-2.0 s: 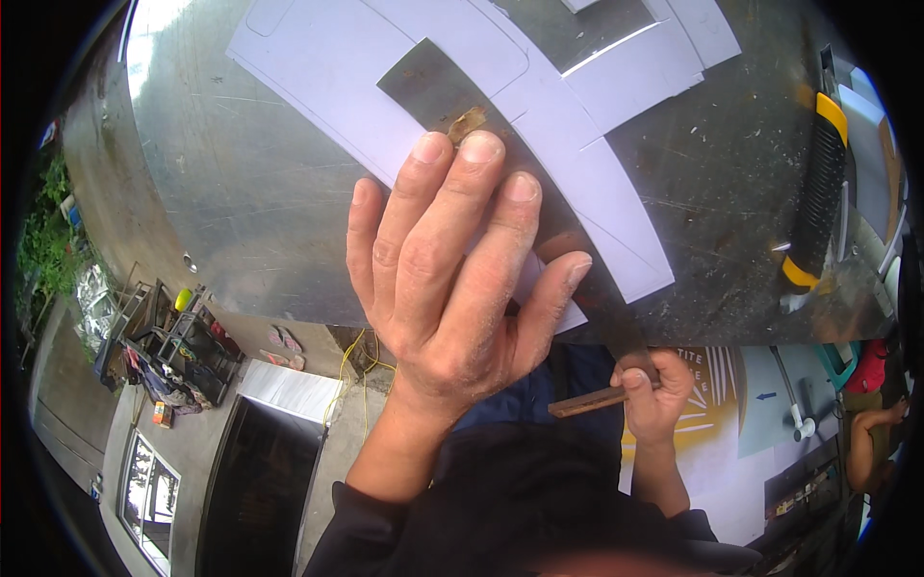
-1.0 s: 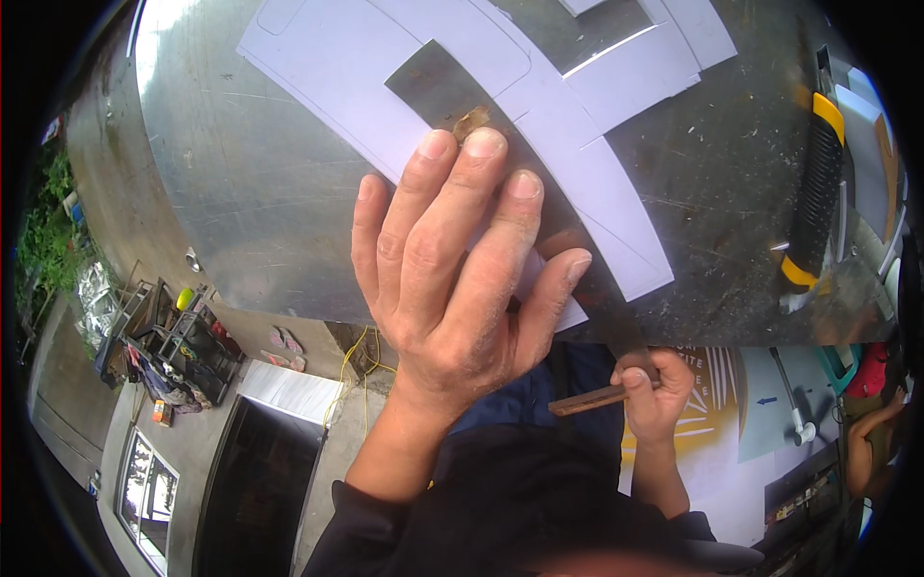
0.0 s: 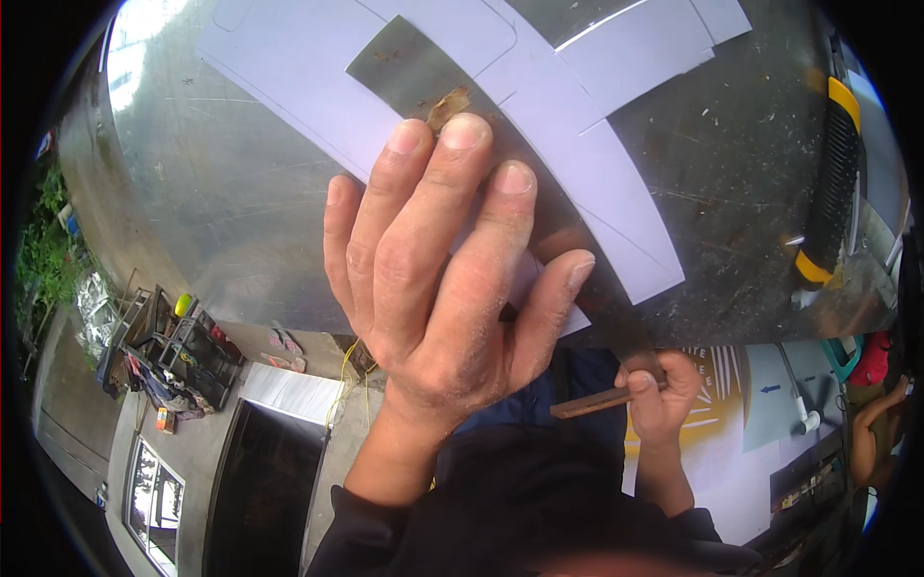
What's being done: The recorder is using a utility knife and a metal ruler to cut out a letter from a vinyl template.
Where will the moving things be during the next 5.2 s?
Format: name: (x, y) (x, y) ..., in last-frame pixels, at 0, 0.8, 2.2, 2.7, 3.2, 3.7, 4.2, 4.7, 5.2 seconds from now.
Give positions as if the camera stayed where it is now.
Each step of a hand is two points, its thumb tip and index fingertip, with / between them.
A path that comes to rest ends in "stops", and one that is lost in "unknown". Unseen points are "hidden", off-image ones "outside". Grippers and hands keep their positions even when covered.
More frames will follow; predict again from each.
metal try square ruler with brown handle: (560, 235) (555, 218) (569, 224) (569, 222) (574, 223) (576, 224) (581, 225) (574, 224) (574, 221)
yellow and black utility knife: (832, 182) (832, 182) (646, 280) (639, 266) (644, 266) (637, 270) (640, 276) (625, 272) (656, 318)
left hand: (561, 250)/(514, 170) (555, 232)/(517, 165) (561, 238)/(534, 173) (561, 241)/(535, 173) (575, 244)/(536, 169) (570, 241)/(540, 172) (570, 240)/(544, 177) (573, 238)/(536, 169) (563, 237)/(538, 169)
right hand: (623, 375)/(627, 369) (760, 399)/(790, 394) (665, 337)/(654, 253) (666, 331)/(648, 247) (672, 342)/(653, 242) (679, 343)/(647, 240) (686, 345)/(646, 239) (670, 364)/(625, 249) (684, 389)/(658, 290)

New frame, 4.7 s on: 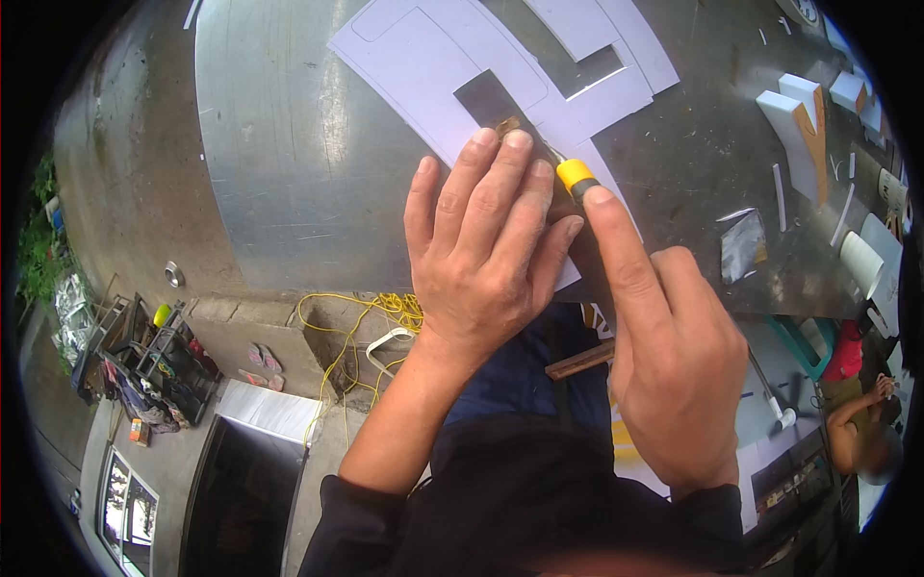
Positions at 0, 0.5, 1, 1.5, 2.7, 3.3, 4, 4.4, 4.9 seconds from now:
metal try square ruler with brown handle: (563, 206) (563, 205) (562, 205) (556, 207) (557, 211) (550, 217) stops
yellow and black utility knife: (598, 211) (619, 248) (635, 286) (639, 291) (612, 224) (599, 231) (619, 277) (622, 283) (627, 288)
right hand: (634, 288)/(597, 202) (650, 318)/(620, 237) (654, 343)/(627, 267) (650, 346)/(640, 281) (637, 284)/(614, 213) (627, 299)/(598, 229) (621, 343)/(601, 271) (628, 348)/(607, 279) (641, 348)/(617, 282)

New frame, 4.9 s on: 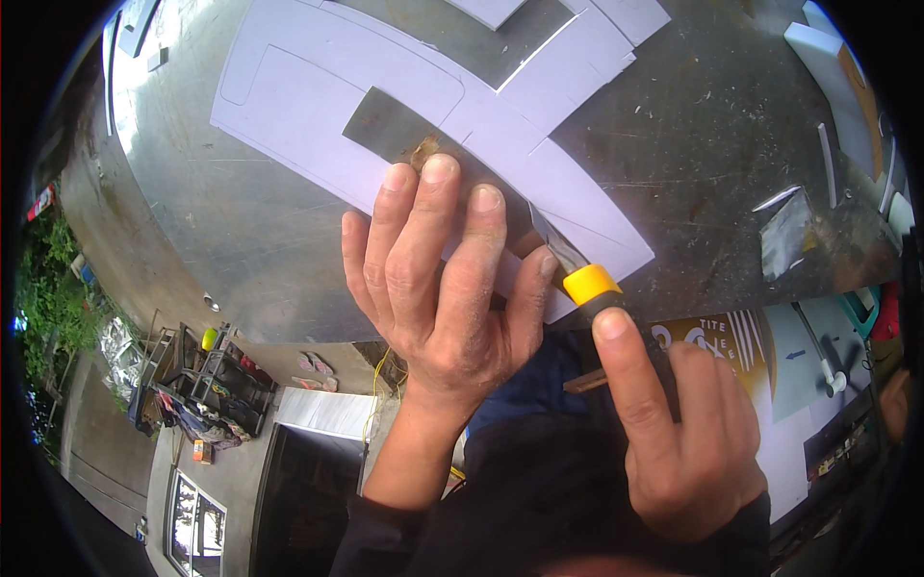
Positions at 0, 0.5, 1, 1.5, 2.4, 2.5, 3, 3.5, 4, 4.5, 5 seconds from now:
metal try square ruler with brown handle: (521, 238) (529, 237) (537, 231) (540, 229) (522, 239) (516, 236) (519, 238) (522, 237) (523, 240) (520, 240) (535, 231)
yellow and black utility knife: (628, 325) (635, 328) (672, 367) (609, 247) (590, 279) (587, 283) (612, 310) (620, 314) (625, 321) (625, 327) (634, 318)
right hand: (655, 382)/(615, 317) (658, 382)/(621, 317) (671, 390)/(653, 336) (659, 316)/(598, 232) (635, 354)/(579, 275) (633, 359)/(580, 281) (632, 381)/(597, 303) (635, 381)/(605, 308) (640, 388)/(608, 316) (647, 392)/(612, 316) (665, 386)/(626, 309)

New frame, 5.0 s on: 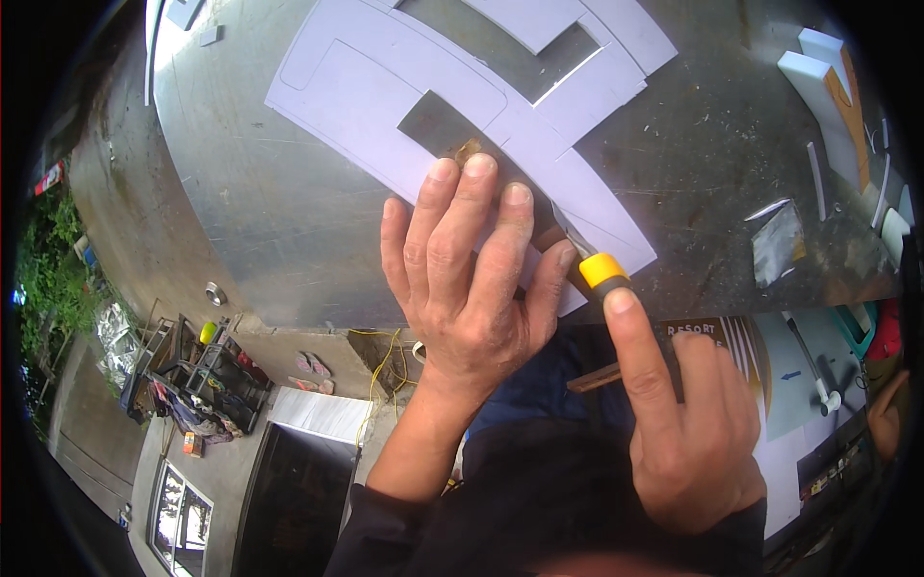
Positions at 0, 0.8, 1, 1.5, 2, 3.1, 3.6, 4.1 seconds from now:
yellow and black utility knife: (632, 310) (591, 250) (592, 250) (601, 244) (591, 250) (591, 254) (593, 265) (628, 306)
right hand: (661, 375)/(626, 300) (632, 317)/(585, 240) (632, 320)/(585, 242) (643, 314)/(602, 233) (636, 319)/(587, 244) (634, 320)/(586, 248) (639, 334)/(588, 255) (655, 363)/(618, 292)

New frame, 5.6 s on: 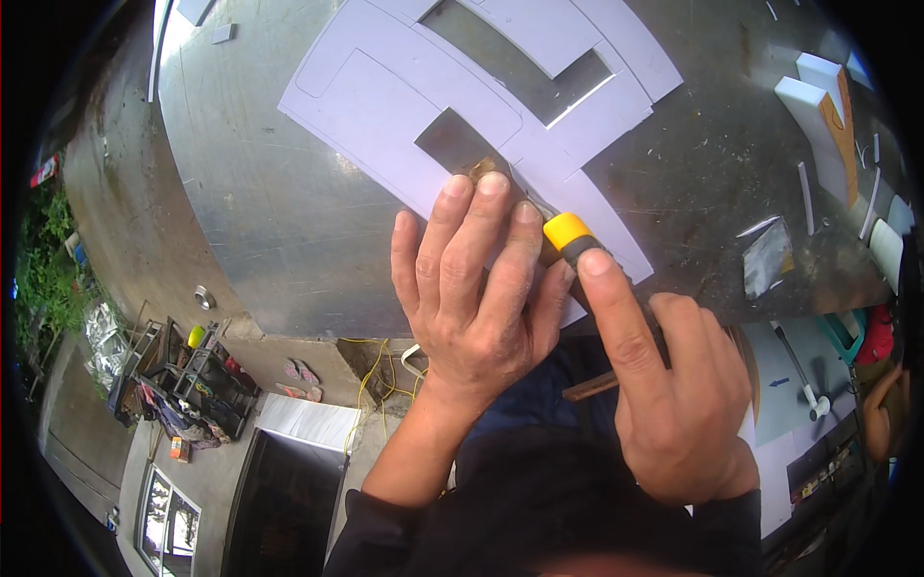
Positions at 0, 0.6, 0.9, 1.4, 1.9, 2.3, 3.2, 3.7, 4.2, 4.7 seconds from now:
metal try square ruler with brown handle: (549, 252) (548, 248) (548, 249) (556, 245) (551, 252) (538, 252) (539, 254) (540, 255) (544, 243) (688, 242)
yellow and black utility knife: (601, 271) (619, 305) (628, 320) (619, 265) (602, 272) (603, 293) (623, 323) (702, 355) (680, 362) (740, 393)
right hand: (639, 339)/(599, 267) (649, 365)/(615, 292) (656, 374)/(626, 305) (656, 341)/(621, 263) (640, 337)/(598, 267) (635, 365)/(596, 284) (648, 387)/(628, 314) (638, 373)/(678, 361) (630, 361)/(662, 354) (691, 389)/(717, 392)

